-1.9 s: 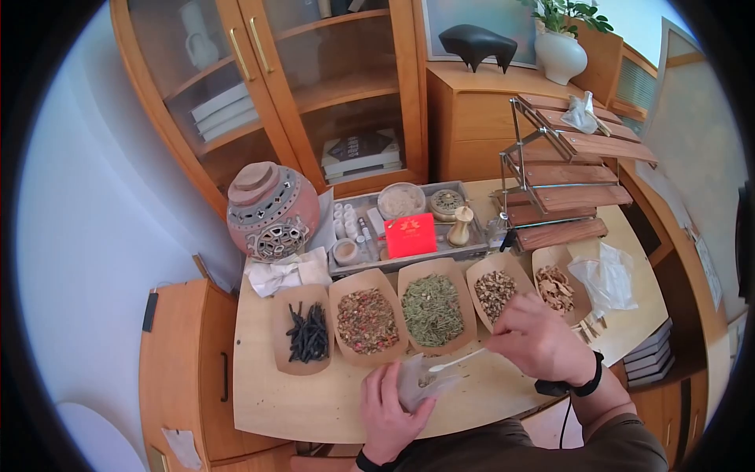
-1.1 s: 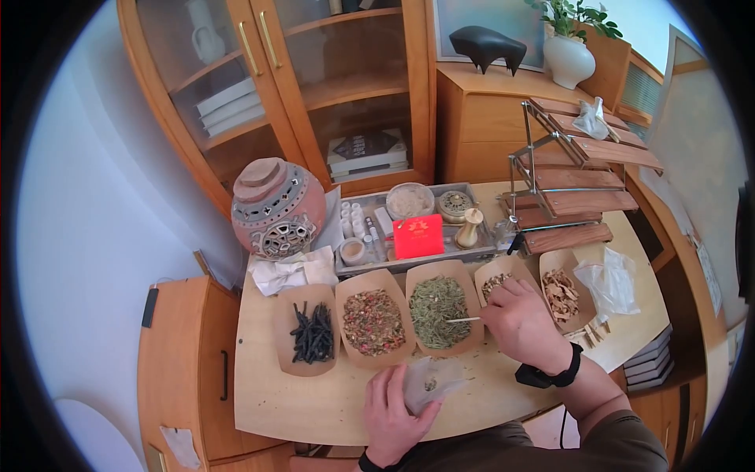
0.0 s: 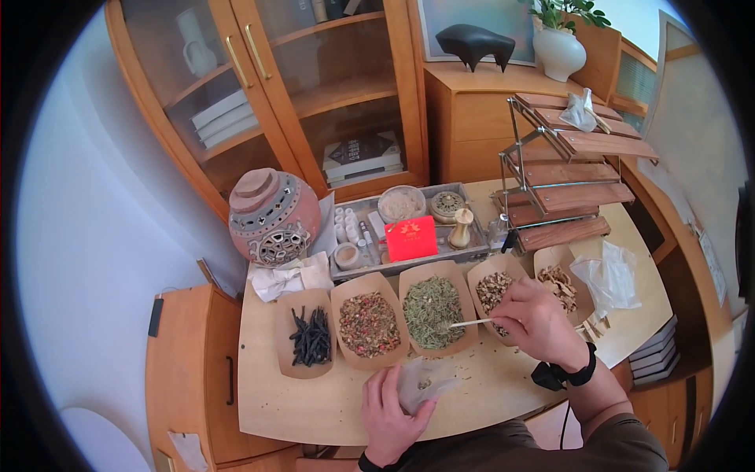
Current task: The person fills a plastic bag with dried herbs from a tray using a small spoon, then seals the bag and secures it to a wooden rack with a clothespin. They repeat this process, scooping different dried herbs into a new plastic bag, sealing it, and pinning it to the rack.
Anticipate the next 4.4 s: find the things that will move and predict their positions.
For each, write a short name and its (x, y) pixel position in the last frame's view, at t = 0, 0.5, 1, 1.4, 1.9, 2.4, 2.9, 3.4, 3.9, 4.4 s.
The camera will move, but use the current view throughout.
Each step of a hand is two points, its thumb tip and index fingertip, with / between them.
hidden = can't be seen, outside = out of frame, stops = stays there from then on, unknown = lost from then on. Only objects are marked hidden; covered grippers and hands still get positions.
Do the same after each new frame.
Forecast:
small white spoon: (472, 322) (457, 354) (455, 345) (466, 343) (455, 338) (453, 328) (462, 312) (462, 369) (450, 306) (458, 307)
right hand: (499, 322)/(497, 318) (490, 351)/(484, 346) (486, 341)/(484, 336) (497, 335)/(496, 329) (500, 334)/(493, 325) (480, 330)/(479, 329) (489, 314)/(488, 311) (495, 361)/(490, 355) (482, 305)/(479, 300) (489, 305)/(485, 302)

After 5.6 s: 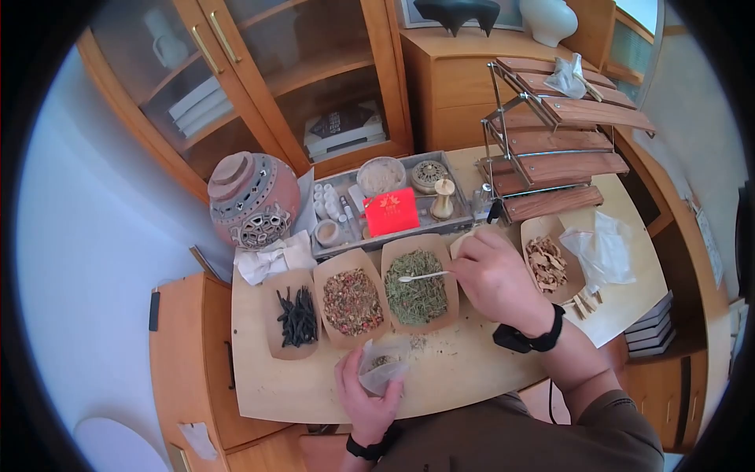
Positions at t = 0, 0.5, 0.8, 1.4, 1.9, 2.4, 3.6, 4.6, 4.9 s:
small white spoon: (427, 276) (439, 287) (431, 292) stops
translucent bag with herbs: (385, 362) (360, 369) (351, 371) (354, 371) (355, 372) (370, 376) (360, 455) (354, 420) (338, 385)
empty translucent bag: (611, 248) (611, 248) (611, 248) (611, 248) (610, 249) (623, 247) (511, 366) (568, 313) (624, 239)
left hand: (398, 376)/(360, 351) (376, 376)/(345, 355) (363, 378)/(333, 356) (372, 372)/(333, 348) (372, 372)/(334, 350) (389, 380)/(369, 354) (379, 460)/(333, 446) (376, 426)/(329, 400) (355, 388)/(318, 369)
right hand: (466, 277)/(464, 275) (469, 292)/(466, 288) (464, 300)/(466, 297) (546, 306)/(548, 300) (618, 267)/(640, 259) (636, 266)/(634, 270) (531, 371)/(523, 363) (569, 339)/(570, 326) (622, 268)/(633, 247)

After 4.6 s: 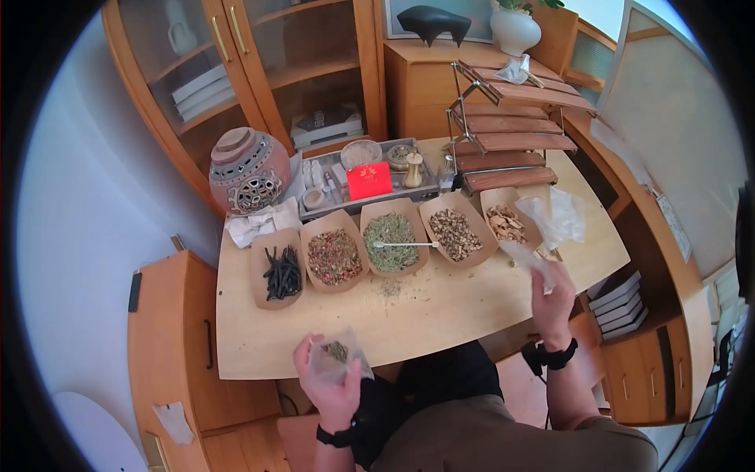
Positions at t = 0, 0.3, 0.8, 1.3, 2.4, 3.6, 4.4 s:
translucent bag with herbs: (337, 358) (321, 329) (328, 328) (330, 327) (332, 331) stops
empty translucent bag: (528, 260) (575, 203) (564, 214) stops
left hand: (358, 363)/(312, 338) (337, 330)/(302, 315) (345, 330)/(305, 314) (346, 333)/(308, 315) (345, 332)/(308, 316) (350, 332)/(313, 317) (350, 334)/(314, 318)
right hand: (532, 278)/(530, 264) (575, 223)/(584, 207) (439, 291)/(428, 278) (435, 295)/(425, 285) (518, 226)/(515, 218) (480, 280)/(478, 274) (489, 281)/(486, 276)

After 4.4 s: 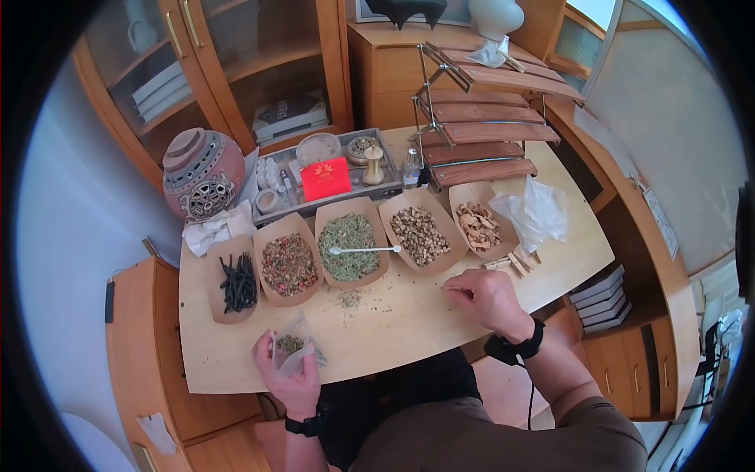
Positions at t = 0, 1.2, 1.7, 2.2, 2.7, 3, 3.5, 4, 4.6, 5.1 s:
empty translucent bag: (544, 211) (544, 211) (544, 211) (544, 211) (544, 211) (544, 211) (541, 204) (578, 189) (543, 220) (557, 208)
right hand: (456, 290)/(453, 285) (399, 305)/(375, 290) (394, 297)/(389, 292) (390, 296)/(392, 293) (548, 240)/(550, 239) (580, 240)/(580, 235) (548, 233)/(551, 223) (583, 239)/(584, 226) (548, 242)/(550, 242) (564, 236)/(567, 234)

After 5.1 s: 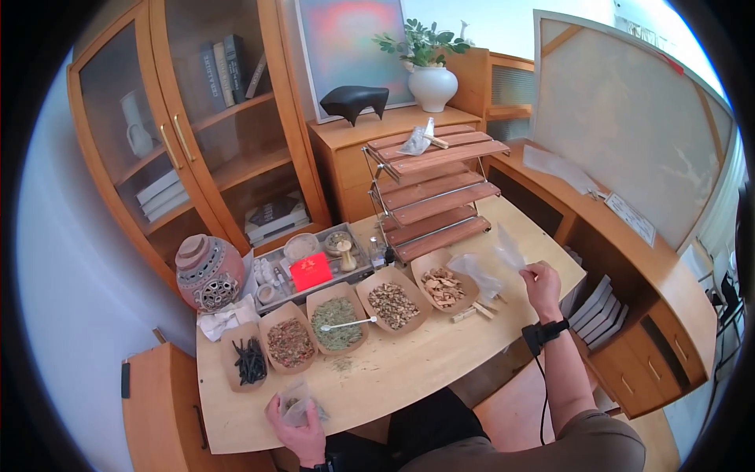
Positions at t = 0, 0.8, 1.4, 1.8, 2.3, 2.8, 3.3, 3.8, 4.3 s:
translucent bag with herbs: (297, 405) (297, 404) (298, 408) (301, 406) (336, 450) (351, 448) (353, 448) (380, 451) (381, 449)
empty translucent bag: (510, 250) (526, 242) (449, 313) (418, 340) (344, 384) (353, 391) (365, 403) (385, 412) (384, 410)
left hand: (310, 406)/(278, 397) (310, 406)/(278, 397) (309, 406)/(278, 397) (312, 407)/(281, 397) (352, 452)/(321, 424) (371, 455)/(345, 420) (374, 458)/(349, 420) (389, 464)/(372, 428) (390, 461)/(373, 428)
right hand: (521, 272)/(524, 270) (539, 267)/(534, 253) (486, 336)/(475, 315) (433, 365)/(421, 338) (383, 410)/(352, 387) (385, 414)/(360, 375) (382, 386)/(376, 379) (387, 414)/(376, 406) (374, 405)/(366, 397)

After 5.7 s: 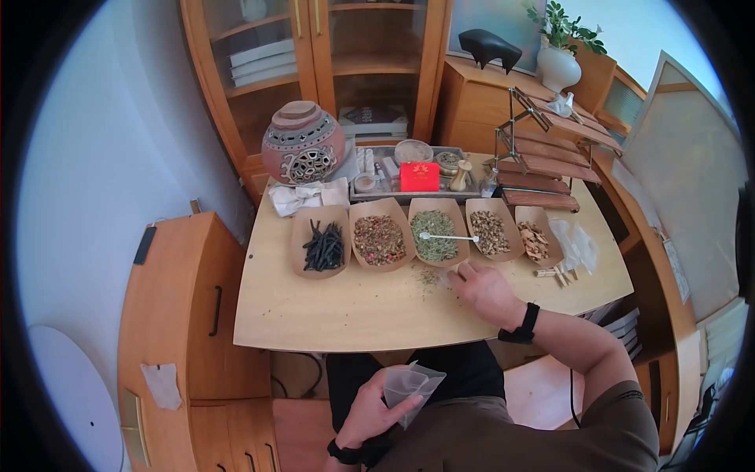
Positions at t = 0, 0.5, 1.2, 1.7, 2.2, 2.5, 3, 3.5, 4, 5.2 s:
empty translucent bag: (446, 278) (421, 273) (422, 266) (403, 284) (391, 278) (401, 286) (394, 288) (404, 277) (415, 303) (447, 307)
right hand: (462, 290)/(457, 283) (445, 282)/(445, 277) (443, 278)/(441, 275) (427, 290)/(427, 285) (412, 279)/(412, 274) (423, 294)/(422, 289) (418, 288)/(414, 281) (418, 283)/(417, 280) (430, 296)/(431, 295) (470, 308)/(468, 305)

